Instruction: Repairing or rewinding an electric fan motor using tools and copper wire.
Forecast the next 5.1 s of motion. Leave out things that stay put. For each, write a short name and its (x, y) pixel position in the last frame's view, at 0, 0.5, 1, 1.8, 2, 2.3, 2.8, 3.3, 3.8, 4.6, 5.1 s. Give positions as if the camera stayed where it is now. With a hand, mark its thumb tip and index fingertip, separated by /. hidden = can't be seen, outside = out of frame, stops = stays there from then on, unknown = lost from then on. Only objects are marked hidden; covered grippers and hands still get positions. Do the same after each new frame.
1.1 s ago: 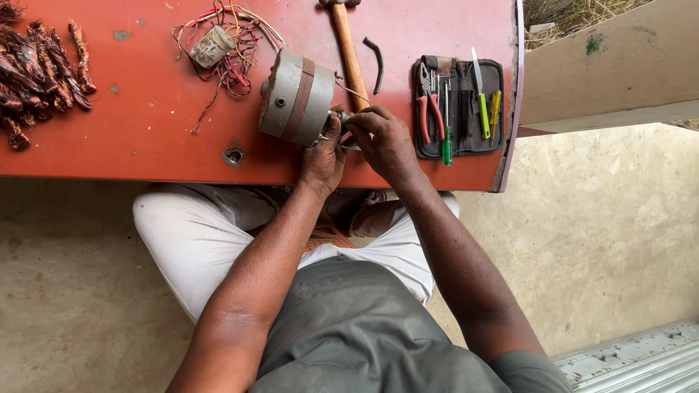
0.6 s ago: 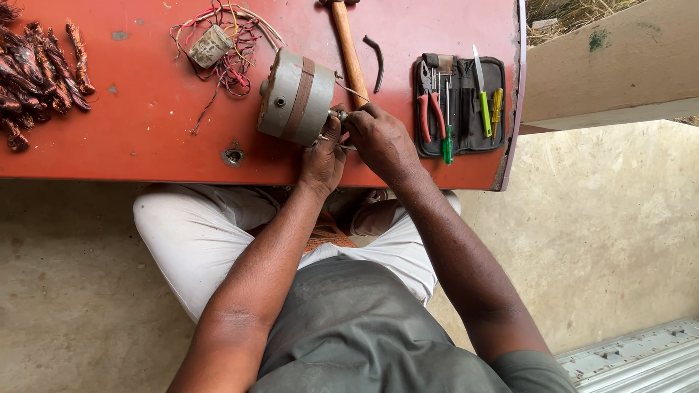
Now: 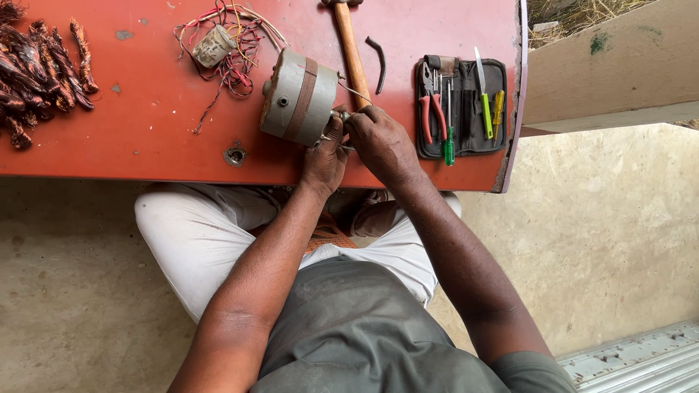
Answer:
right hand: (350, 129)/(352, 122) (354, 131)/(353, 123) (348, 132)/(352, 125) (347, 126)/(352, 117) (349, 128)/(351, 116) (349, 125)/(348, 112) (350, 128)/(352, 109) (348, 124)/(351, 110) (346, 122)/(352, 108) stops

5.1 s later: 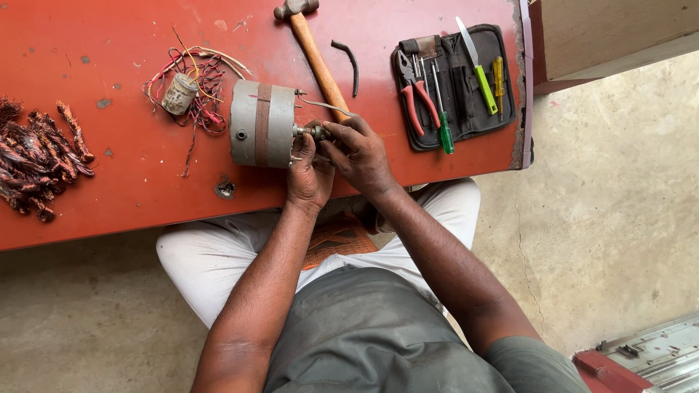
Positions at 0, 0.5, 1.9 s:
green-handled screwdriver: (443, 118) (443, 118) (389, 186)
right hand: (324, 145)/(325, 123) (322, 143)/(322, 131) (399, 204)/(404, 193)

